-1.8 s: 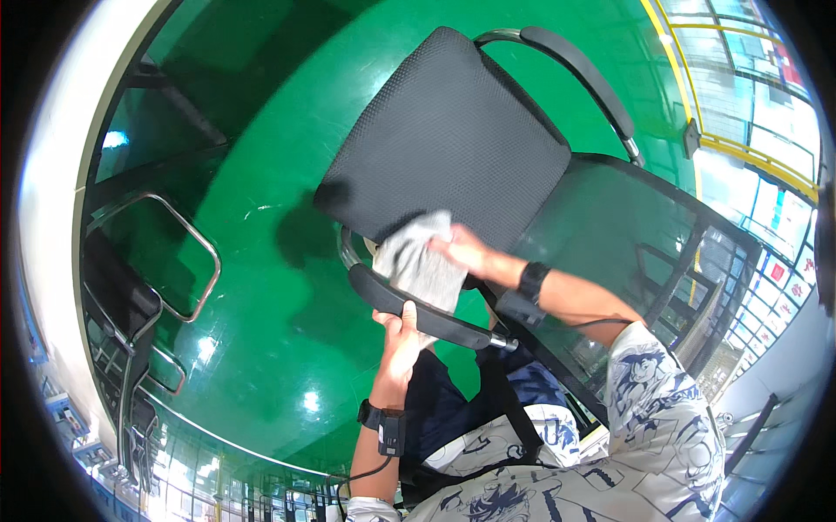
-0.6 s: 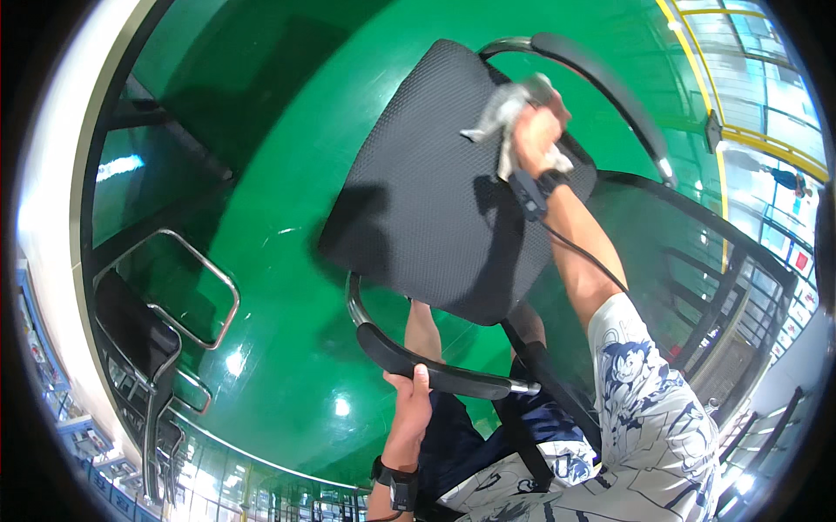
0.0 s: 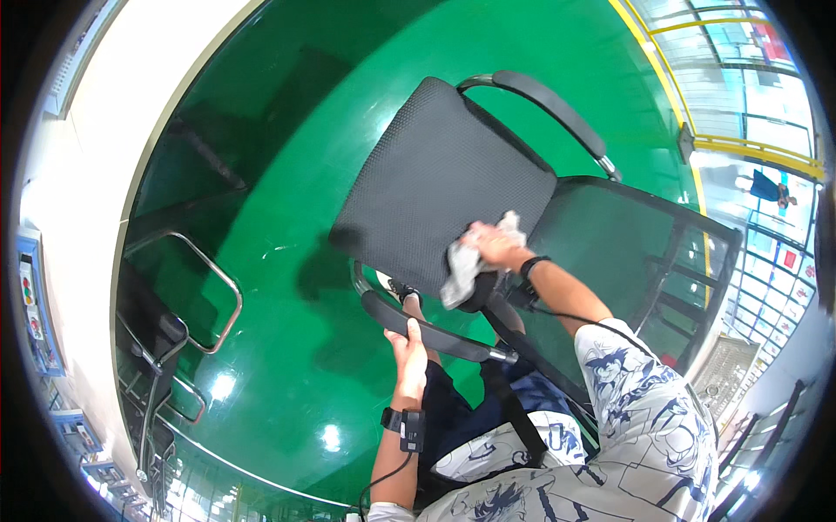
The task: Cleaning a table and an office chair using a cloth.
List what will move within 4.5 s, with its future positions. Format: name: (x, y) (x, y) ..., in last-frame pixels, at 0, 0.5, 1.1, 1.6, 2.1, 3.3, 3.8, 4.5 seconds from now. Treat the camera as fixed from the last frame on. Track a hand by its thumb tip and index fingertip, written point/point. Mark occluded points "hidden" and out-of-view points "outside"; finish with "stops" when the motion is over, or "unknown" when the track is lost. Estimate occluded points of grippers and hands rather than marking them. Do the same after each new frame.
grey cleaning cloth: (473, 260) (524, 306) (712, 217) (626, 269) (593, 248) (517, 328) (590, 240) (699, 237)
black mesh office chair: (509, 228) (493, 242) (586, 314) (626, 296) (643, 285) (618, 279) (598, 261) (622, 270)
left hand: (411, 319)/(397, 317) (380, 292)/(374, 289) (585, 401)/(579, 375) (590, 380)/(590, 371) (600, 380)/(607, 366) (577, 388)/(583, 375) (576, 404)/(562, 390) (596, 391)/(580, 372)
right hand: (480, 249)/(465, 241) (557, 308)/(544, 288) (713, 240)/(726, 225) (612, 276)/(614, 250) (616, 238)/(606, 221) (537, 327)/(515, 308) (583, 241)/(579, 246) (696, 227)/(719, 216)

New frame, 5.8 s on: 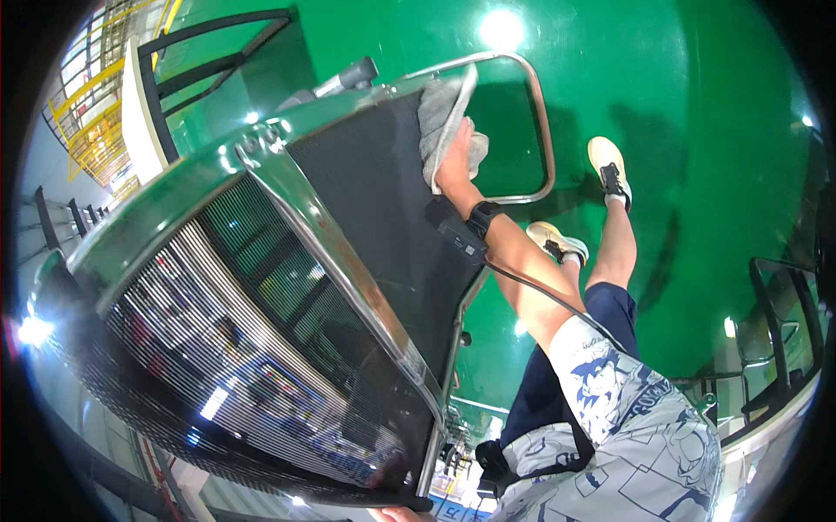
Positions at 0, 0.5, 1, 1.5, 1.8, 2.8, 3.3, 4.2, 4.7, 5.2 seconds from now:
grey cleaning cloth: (447, 124) (438, 286) (471, 192) (388, 247) (443, 132) (477, 307) (478, 384) (463, 288) (398, 275) (383, 248)
black mesh office chair: (333, 254) (343, 261) (353, 256) (324, 253) (330, 251) (384, 283) (378, 272) (378, 272) (376, 269) (373, 265)
left hand: (402, 497)/(375, 490) (330, 460)/(364, 432) (353, 473)/(373, 451) (364, 462)/(372, 441) (370, 461)/(375, 442) (363, 480)/(382, 425) (403, 438)/(410, 406) (440, 294)/(454, 290) (362, 280)/(370, 285) (400, 247)/(390, 240)
right hand: (454, 123)/(439, 118) (417, 294)/(412, 274) (471, 185)/(460, 174) (385, 287)/(376, 273) (435, 122)/(438, 107) (460, 315)/(453, 298) (472, 391)/(461, 375) (402, 454)/(384, 446) (408, 436)/(403, 423) (403, 449)/(406, 435)

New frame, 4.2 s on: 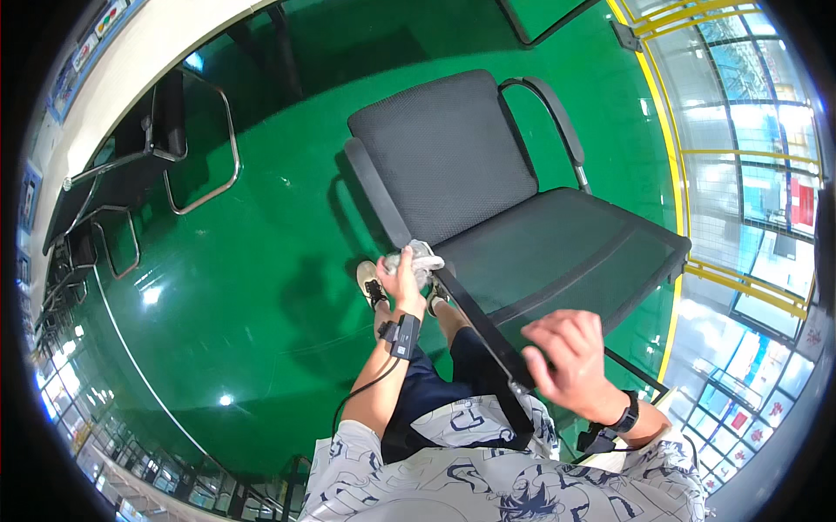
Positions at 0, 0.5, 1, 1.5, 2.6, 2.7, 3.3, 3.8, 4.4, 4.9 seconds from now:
grey cleaning cloth: (415, 262) (383, 191) (340, 147) (422, 256) (570, 182) (566, 184) (542, 148) (476, 94) (520, 111) (550, 197)
black mesh office chair: (486, 215) (480, 204) (468, 194) (511, 215) (532, 200) (531, 200) (525, 194) (497, 195) (498, 192) (516, 191)
left hand: (403, 246)/(383, 251) (353, 147)/(329, 152) (352, 167)/(355, 154) (395, 244)/(371, 231) (628, 300)/(607, 278) (629, 301)/(606, 280) (640, 301)/(610, 285) (640, 340)/(619, 320) (631, 346)/(602, 331) (624, 338)/(595, 320)
right hand: (528, 347)/(530, 330) (560, 329)/(557, 318) (569, 334)/(566, 326) (533, 329)/(534, 321) (573, 194)/(566, 164) (564, 196)/(558, 164) (531, 159)/(546, 119) (477, 94)/(475, 96) (517, 106)/(507, 99) (551, 198)/(541, 185)

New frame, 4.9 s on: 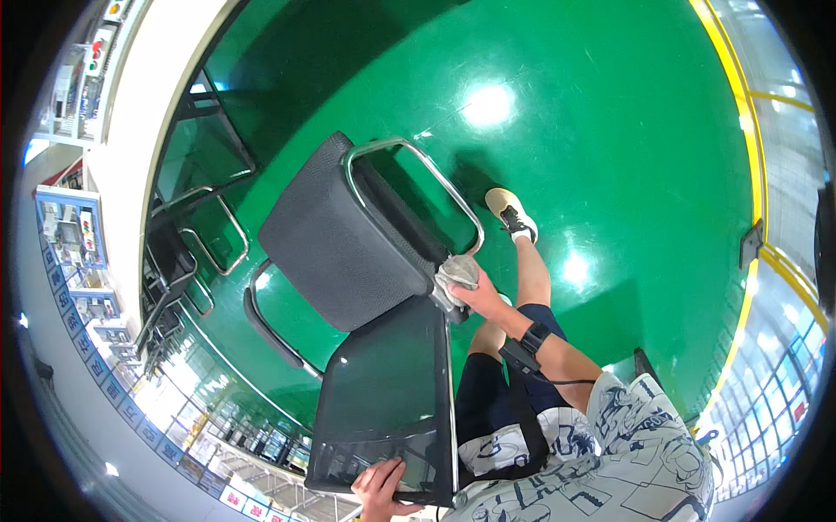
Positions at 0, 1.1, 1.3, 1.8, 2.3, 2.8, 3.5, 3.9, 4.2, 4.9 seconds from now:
grey cleaning cloth: (456, 281) (343, 450) (413, 453) (446, 440) (389, 393) (267, 275) (280, 303) (275, 244) (218, 156) (198, 86)
black mesh office chair: (379, 307) (340, 366) (324, 385) (324, 367) (279, 323) (210, 253) (228, 253) (225, 226) (202, 186) (192, 176)
left hand: (426, 490)/(404, 465) (339, 434)/(331, 429) (335, 434)/(332, 429) (328, 430)/(321, 426) (266, 387)/(262, 383) (206, 327)/(196, 319) (210, 337)/(203, 327) (213, 320)/(205, 311) (185, 282)/(176, 271) (168, 253)/(156, 239)
right hand: (450, 287)/(449, 260) (359, 459)/(323, 454) (435, 463)/(390, 455) (441, 438)/(421, 447) (387, 387)/(353, 391) (281, 266)/(226, 266) (292, 308)/(243, 302) (279, 248)/(233, 246) (223, 161)/(185, 162) (212, 100)/(170, 93)

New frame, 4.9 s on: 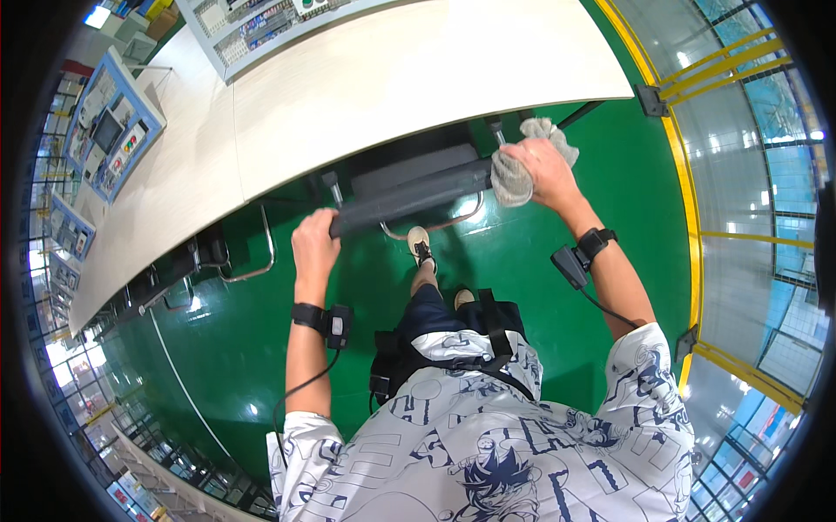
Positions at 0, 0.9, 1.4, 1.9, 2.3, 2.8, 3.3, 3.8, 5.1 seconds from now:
grey cleaning cloth: (526, 162) (339, 262) (275, 181) (245, 172) (292, 165) (234, 152) (281, 110) (191, 221) (275, 161)
black mesh office chair: (415, 185) (401, 175) stops
left hand: (331, 229)/(334, 210) (294, 398)/(291, 396) (266, 388)/(266, 387) (221, 352)/(222, 351) (194, 332)/(195, 331) (213, 348)/(213, 348) (172, 340)/(177, 336) (194, 351)/(199, 351) (139, 313)/(148, 316)
right hand: (517, 169)/(505, 146) (318, 266)/(342, 216) (246, 172)/(274, 126) (235, 178)/(234, 146) (295, 165)/(290, 139) (228, 155)/(224, 136) (276, 111)/(278, 86) (197, 232)/(178, 222) (273, 159)/(270, 135)

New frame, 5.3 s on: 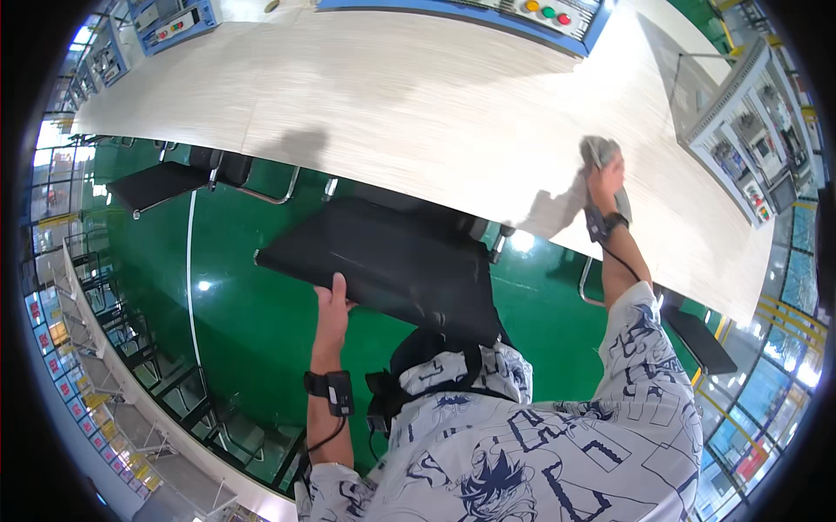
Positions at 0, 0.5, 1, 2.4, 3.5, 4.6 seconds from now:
grey cleaning cloth: (601, 170) (509, 189) (581, 166) (304, 67) (327, 130) (419, 221)
left hand: (337, 270)/(341, 271) (302, 259)/(311, 261) (286, 247)/(295, 242) (319, 261)/(322, 249) (307, 248)/(318, 242) (337, 221)/(336, 200)
right hand: (591, 163)/(612, 147) (509, 200)/(507, 172) (577, 157)/(596, 145) (295, 76)/(290, 52) (329, 141)/(310, 116) (398, 226)/(404, 193)

